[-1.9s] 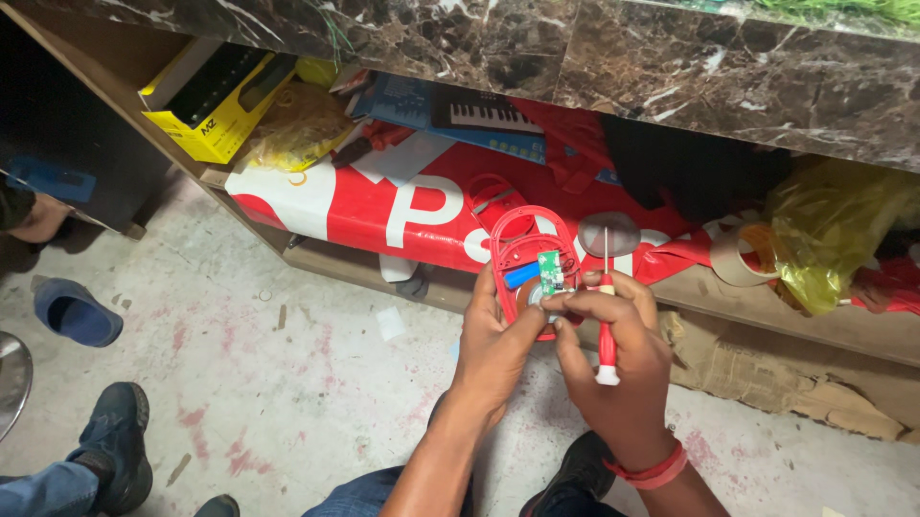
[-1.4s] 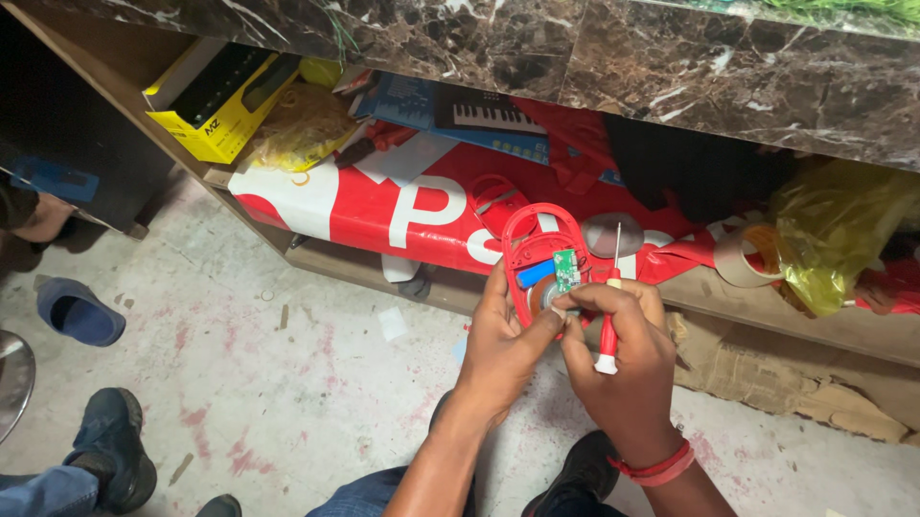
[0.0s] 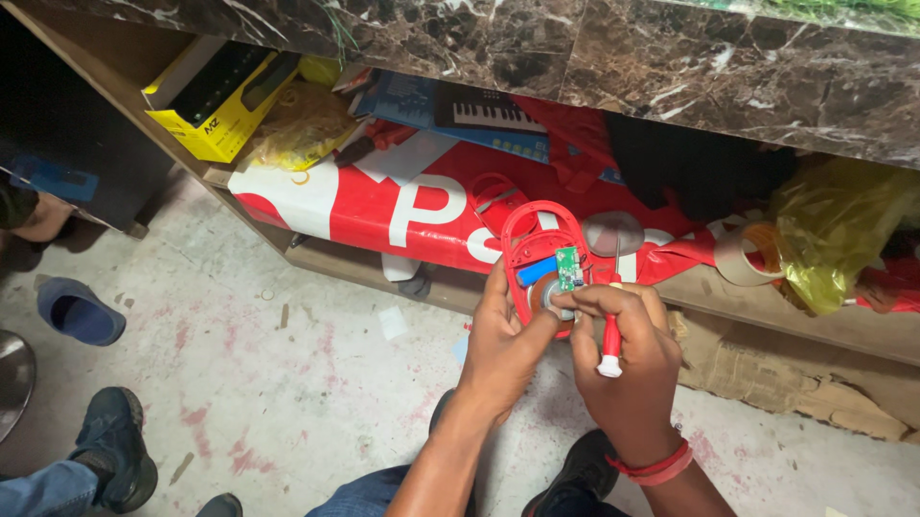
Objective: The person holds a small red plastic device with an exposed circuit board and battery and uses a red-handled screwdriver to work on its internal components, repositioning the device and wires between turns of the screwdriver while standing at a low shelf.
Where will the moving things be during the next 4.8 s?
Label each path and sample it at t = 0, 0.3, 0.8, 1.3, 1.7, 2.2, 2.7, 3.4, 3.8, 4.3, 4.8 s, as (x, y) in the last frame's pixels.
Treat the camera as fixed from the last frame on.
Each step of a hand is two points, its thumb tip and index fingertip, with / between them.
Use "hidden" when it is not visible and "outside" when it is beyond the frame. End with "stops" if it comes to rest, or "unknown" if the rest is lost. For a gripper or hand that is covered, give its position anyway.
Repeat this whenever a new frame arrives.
red plastic speaker with exposed circuit board: (546, 270) (543, 268) (531, 255) (546, 251) (552, 254) (542, 257) (539, 258) (531, 257) (527, 254) (525, 253) (534, 254)
red-handled screwdriver: (612, 319) (608, 317) (644, 314) (678, 282) (647, 267) (634, 269) (631, 270) (626, 274) (665, 282) (665, 285) (648, 309)
left hand: (555, 313)/(538, 247) (552, 307)/(536, 247) (537, 293)/(521, 233) (556, 296)/(537, 225) (562, 299)/(539, 227) (550, 302)/(528, 230) (548, 298)/(529, 231) (536, 300)/(519, 233) (532, 297)/(514, 228) (530, 294)/(514, 230) (541, 297)/(524, 224)
right hand: (583, 315)/(581, 293) (578, 312)/(580, 291) (596, 303)/(615, 284) (611, 277)/(658, 247) (568, 290)/(621, 233) (559, 289)/(610, 235) (556, 293)/(609, 237) (566, 289)/(604, 238) (631, 274)/(644, 246) (667, 271)/(642, 248) (623, 288)/(624, 265)

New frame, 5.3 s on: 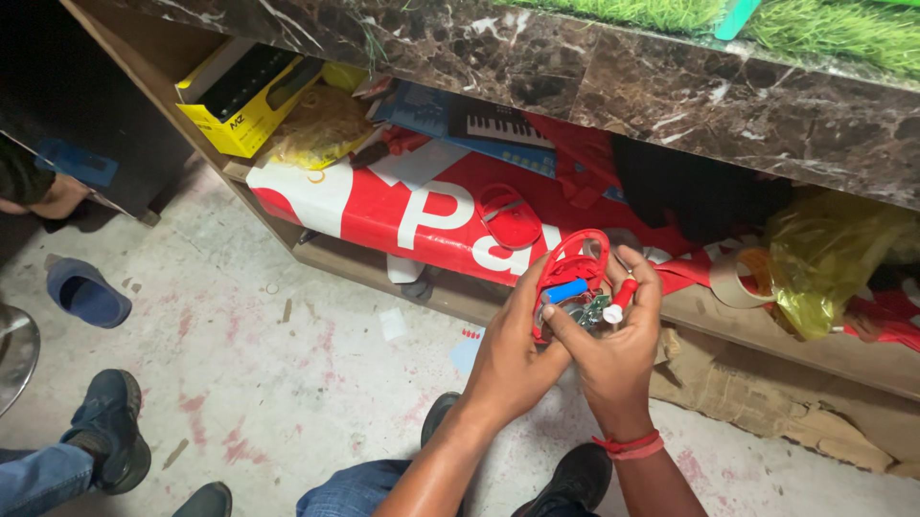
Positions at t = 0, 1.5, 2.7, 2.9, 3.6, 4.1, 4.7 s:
red plastic speaker with exposed circuit board: (572, 286) (575, 290) (547, 277) (530, 270) (512, 266) (517, 268) (522, 265)
red-handled screwdriver: (627, 290) (628, 293) (630, 293) (633, 295) (602, 300) stops
left hand: (566, 334)/(543, 252) (562, 341)/(543, 260) (550, 318)/(541, 256) (534, 304)/(519, 250) (516, 293)/(506, 250) (520, 299)/(508, 254) (526, 300)/(514, 248)
right hand: (549, 310)/(618, 248) (581, 294)/(609, 255) (591, 290)/(617, 259) (594, 291)/(618, 259) (529, 315)/(580, 266) (530, 315)/(583, 266) (523, 318)/(577, 264)

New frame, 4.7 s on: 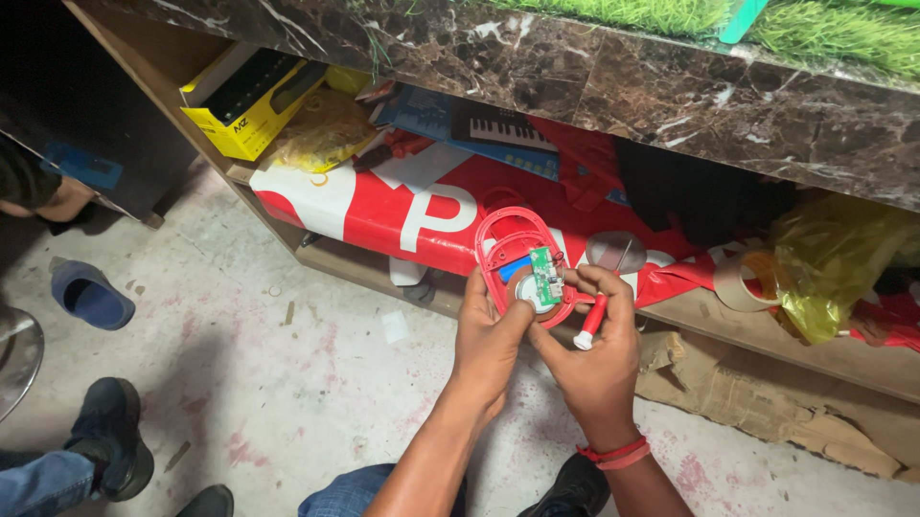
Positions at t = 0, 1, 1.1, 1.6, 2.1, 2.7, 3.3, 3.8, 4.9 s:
red-handled screwdriver: (601, 304) (600, 304) (600, 304) (609, 304) (646, 314) (618, 323) (632, 320) (627, 318) (641, 320)
right hand: (526, 321)/(580, 268) (525, 322)/(579, 270) (525, 323)/(578, 270) (546, 307)/(590, 269) (625, 297)/(617, 284) (590, 306)/(603, 303) (584, 300)/(607, 277) (573, 305)/(602, 276) (597, 297)/(621, 276)

